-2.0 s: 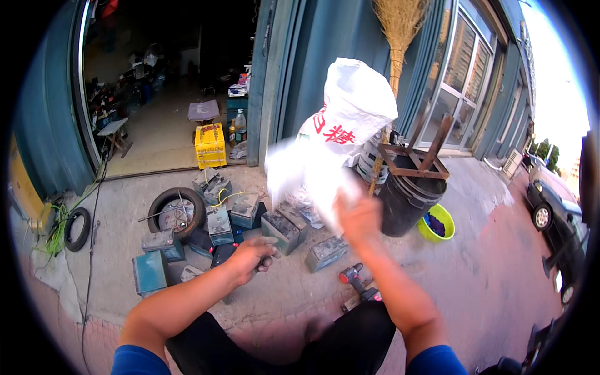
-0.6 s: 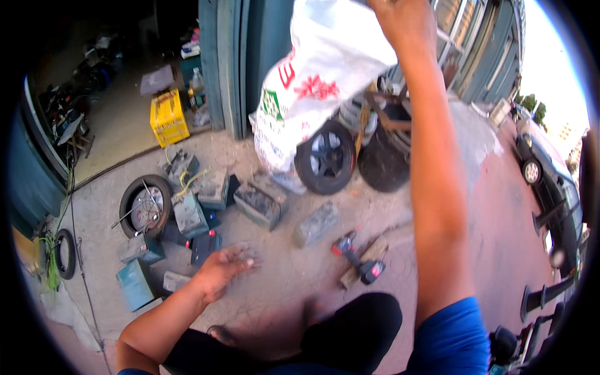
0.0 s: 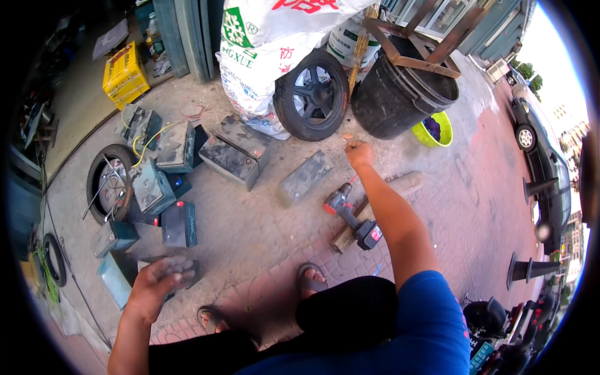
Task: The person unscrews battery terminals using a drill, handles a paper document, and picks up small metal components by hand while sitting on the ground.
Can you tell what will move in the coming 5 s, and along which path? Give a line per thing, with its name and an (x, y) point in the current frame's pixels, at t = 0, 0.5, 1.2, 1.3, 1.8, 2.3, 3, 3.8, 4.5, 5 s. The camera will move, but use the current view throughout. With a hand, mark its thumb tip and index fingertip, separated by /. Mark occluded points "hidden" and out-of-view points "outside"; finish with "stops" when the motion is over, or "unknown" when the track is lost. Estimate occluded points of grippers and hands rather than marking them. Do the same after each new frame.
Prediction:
small metal bits: hidden hidden hidden (367, 151) (369, 151) (370, 154) (382, 138) outside hidden hidden
left hand: (180, 279)/(183, 261) (176, 276)/(176, 270) (179, 271)/(179, 262) (180, 275)/(180, 267) (185, 276)/(186, 266) (185, 273)/(187, 263) (216, 269)/(211, 248) (196, 291)/(188, 265) (157, 287)/(154, 267) (161, 291)/(157, 271)
right hand: (346, 148)/(347, 146) (335, 136)/(337, 134) (375, 149)/(377, 149) (369, 150)/(372, 150) (368, 149)/(371, 149) (368, 157)/(368, 156) (382, 138)/(380, 134) outside (290, 169)/(298, 148) (294, 165)/(314, 169)

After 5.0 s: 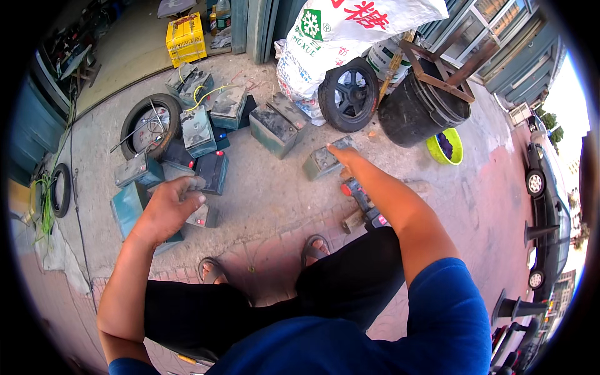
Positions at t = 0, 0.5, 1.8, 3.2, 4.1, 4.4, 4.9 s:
dusty grey-green battery: (327, 158) (329, 154) (306, 174) (320, 178) stops
red and black cordless drill: (363, 202) (363, 202) (363, 202) (370, 206) (363, 194) (363, 198) (387, 198)
left hand: (201, 199)/(200, 186) (209, 206)/(205, 193) (221, 214)/(220, 195) (240, 173)/(223, 171) (200, 171)/(190, 155) (229, 164)/(221, 152) (269, 108)/(259, 102)
right hand: (326, 144)/(340, 154) (326, 161)/(347, 142) (321, 188)/(310, 158) (364, 207)/(362, 188) (364, 207)/(372, 194) (361, 209)/(369, 194) (380, 197)/(384, 195)

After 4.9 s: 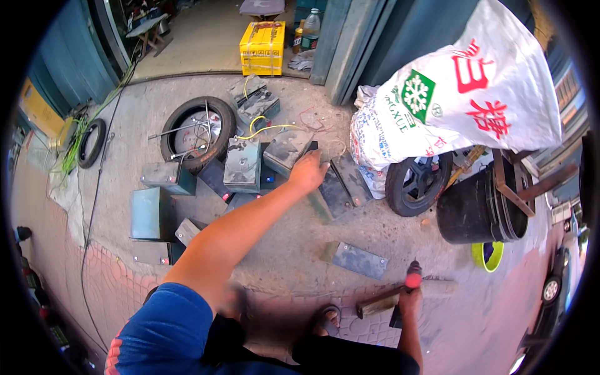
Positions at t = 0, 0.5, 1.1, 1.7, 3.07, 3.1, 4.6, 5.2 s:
red and black cordless drill: (410, 289) (417, 218) (393, 202) (370, 187) (369, 168) (367, 167) (369, 162) (369, 170)
short white battery wire: (339, 145) (342, 153) (335, 159) (337, 163) (334, 158) (333, 157) (332, 162) (331, 162)
left hand: (328, 164)/(320, 153) (332, 158)/(326, 162) (330, 171)/(327, 161) (333, 172)/(329, 162) (335, 178)/(329, 154) (335, 179)/(329, 154) (334, 178)/(332, 160) (332, 169)/(331, 165)
right hand: (404, 288)/(409, 287) (404, 216)/(407, 207) unknown

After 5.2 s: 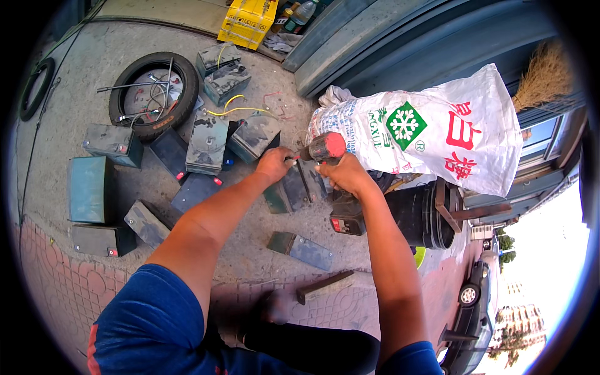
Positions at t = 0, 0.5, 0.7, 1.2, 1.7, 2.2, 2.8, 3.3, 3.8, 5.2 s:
red and black cordless drill: (336, 173) (340, 180) (339, 180) (339, 179) (339, 177) (341, 164) (342, 167) (362, 190) (365, 228) (262, 145)
short white battery wire: (292, 155) (298, 148) (302, 145) (303, 142) (301, 143) (302, 145) (303, 140) (303, 117) hidden hidden
left hand: (292, 162)/(292, 157) (293, 155)/(292, 150) (298, 154)/(298, 148) (295, 155)/(296, 150) (293, 159)/(298, 148) (293, 157)/(298, 145) (298, 157)/(300, 150) (305, 143)/(301, 136) (186, 84)/(175, 88) (219, 120)/(225, 114)
right hand: (318, 170)/(326, 173) (326, 170)/(332, 178) (325, 171)/(332, 180) (325, 171)/(330, 176) (326, 170)/(330, 174) (324, 158)/(332, 163) (328, 162)/(334, 167) (353, 179)/(356, 180) (351, 220)/(356, 218) (245, 136)/(254, 138)

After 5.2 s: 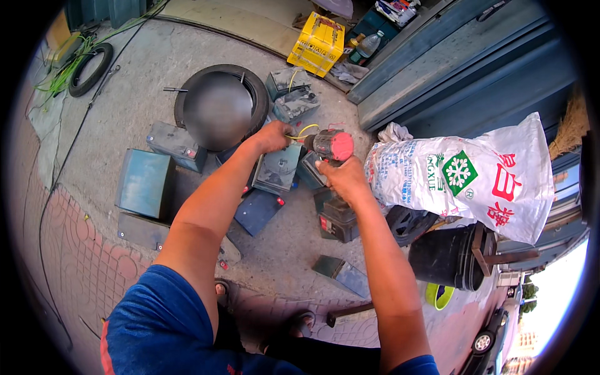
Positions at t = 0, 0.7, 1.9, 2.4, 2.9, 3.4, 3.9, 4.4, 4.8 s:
red and black cordless drill: (333, 175) (337, 147) (364, 152) (377, 179) (377, 186) (391, 170) (388, 166) (386, 165) (385, 172)
yellow battery wire: (300, 136) (295, 139) (312, 133) (332, 102) (344, 120) (347, 129) (346, 136) hidden hidden
left hand: (289, 143)/(295, 137) (291, 147)/(295, 138) (298, 138)/(296, 132) (330, 120)/(329, 122) (342, 135)/(339, 135) (345, 138)/(339, 132) (343, 144)/(338, 140) (344, 152)/(345, 148) (344, 154)/(345, 154)
right hand: (318, 165)/(325, 168) (319, 144)/(327, 147) (344, 144)/(348, 144) (366, 168)/(370, 172) (366, 173)/(370, 177) (375, 162)/(379, 165) (373, 160)/(377, 162) (372, 161)/(376, 161) (372, 166)/(377, 169)

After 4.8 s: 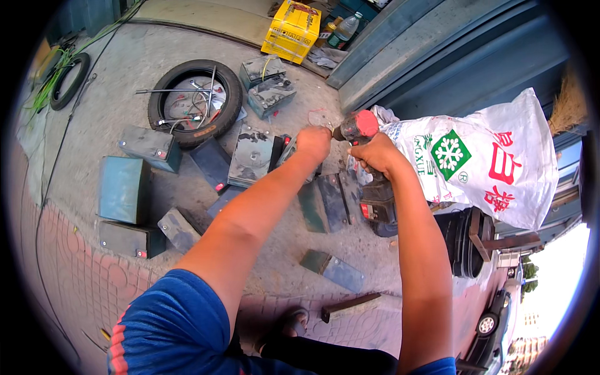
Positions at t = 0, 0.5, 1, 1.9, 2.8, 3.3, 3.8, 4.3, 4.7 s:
red and black cordless drill: (366, 157) (376, 190) (359, 212) (335, 93) (306, 73) (306, 73) (305, 72) (306, 53) (306, 53)
left hand: (323, 141)/(324, 141) (251, 83)/(247, 76) (223, 112)/(212, 105) (225, 129)/(212, 119) stops
right hand: (351, 152)/(357, 154) (367, 179)/(372, 178) (347, 201)/(353, 199) (317, 83)/(326, 88) (291, 61)/(297, 68) (291, 63)/(298, 70) (291, 63)/(295, 68) (290, 50)/(294, 50) (290, 50)/(294, 50)

